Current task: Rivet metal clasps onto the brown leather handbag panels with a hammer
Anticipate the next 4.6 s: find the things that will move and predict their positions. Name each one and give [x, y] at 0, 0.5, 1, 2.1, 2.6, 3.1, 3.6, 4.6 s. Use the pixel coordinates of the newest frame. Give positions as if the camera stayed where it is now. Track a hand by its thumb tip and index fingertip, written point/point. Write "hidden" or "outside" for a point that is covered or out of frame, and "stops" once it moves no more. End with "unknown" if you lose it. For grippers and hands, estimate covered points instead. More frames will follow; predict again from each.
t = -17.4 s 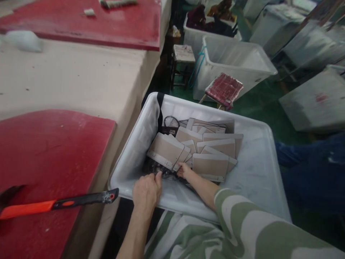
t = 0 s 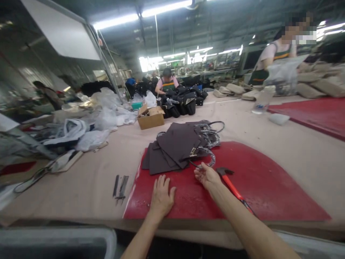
dark brown leather handbag panel with handle and clasp: [179, 144] [180, 174] [182, 211] [198, 223] [200, 224] [199, 222] [199, 225] [198, 227]
metal punch tool with white wrapping: [122, 188] [122, 188] [122, 188] [122, 188] [122, 188] [122, 188] [122, 185] [154, 196]
left hand: [171, 187]/[169, 179] [168, 203]/[168, 194] [158, 232]/[164, 215] outside/[213, 232] outside/[217, 238] unknown
right hand: [200, 163]/[199, 166] [218, 177]/[218, 180] [213, 184]/[216, 191] [181, 207]/[179, 189] [184, 212]/[180, 190] [182, 214]/[178, 196] [182, 215]/[178, 196] [180, 225]/[177, 199]

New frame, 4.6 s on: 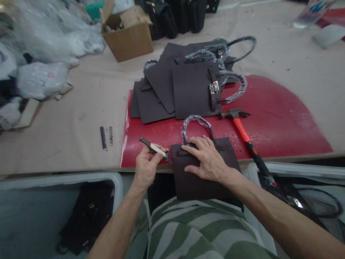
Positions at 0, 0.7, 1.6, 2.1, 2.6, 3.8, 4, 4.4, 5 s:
dark brown leather handbag panel with handle and clasp: [205, 169] [207, 169] [206, 166] [207, 166] [208, 169] [209, 168] [211, 169] [211, 177] [211, 177]
claw hammer with orange and black handle: [248, 142] [248, 142] [248, 142] [248, 142] [248, 142] [248, 142] [248, 142] [246, 139] outside
metal punch tool with white wrapping: [154, 147] [159, 154] [158, 155] [164, 163] [165, 161] [172, 156] [174, 155] [177, 150] [181, 147]
left hand: [163, 151]/[159, 147] [168, 155]/[167, 152] [167, 157]/[167, 153] [173, 163]/[173, 159] [175, 161]/[174, 158] [180, 157]/[183, 154] stops
right hand: [185, 168]/[182, 146] [186, 167]/[183, 146] [183, 168]/[181, 147] [183, 167]/[181, 147] [184, 168]/[183, 146] [184, 166]/[186, 144] [185, 165]/[185, 141] [246, 141]/[252, 140] [326, 145]/[311, 156]

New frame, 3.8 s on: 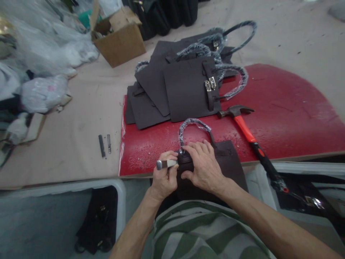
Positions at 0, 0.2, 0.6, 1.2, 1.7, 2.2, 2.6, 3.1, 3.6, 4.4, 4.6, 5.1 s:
dark brown leather handbag panel with handle and clasp: [210, 173] [212, 175] [212, 184] [212, 184] [212, 184] [212, 184] [210, 187] [209, 182] [212, 182] [216, 184] stops
claw hammer with orange and black handle: [252, 141] [252, 141] [251, 138] outside [233, 183] [261, 137] [269, 146] stops
metal punch tool with white wrapping: [168, 164] [170, 162] [173, 157] [176, 153] [178, 157] [172, 158] [167, 158] [163, 158] [209, 161] [217, 164] [218, 166] [219, 167]
left hand: [176, 164]/[178, 161] [177, 164]/[180, 161] [177, 163]/[181, 160] [178, 163]/[181, 161] [177, 163]/[182, 162] [176, 163]/[180, 159] [174, 162]/[177, 159] [174, 162]/[175, 158] [220, 163]/[221, 160] [228, 165]/[231, 160] [228, 165]/[232, 161] [228, 165]/[234, 162]
right hand: [182, 171]/[183, 149] [183, 171]/[182, 146] [251, 142]/[257, 140] outside/[327, 170] [281, 205]/[293, 215] [257, 145]/[256, 139] [220, 171]/[224, 144] stops

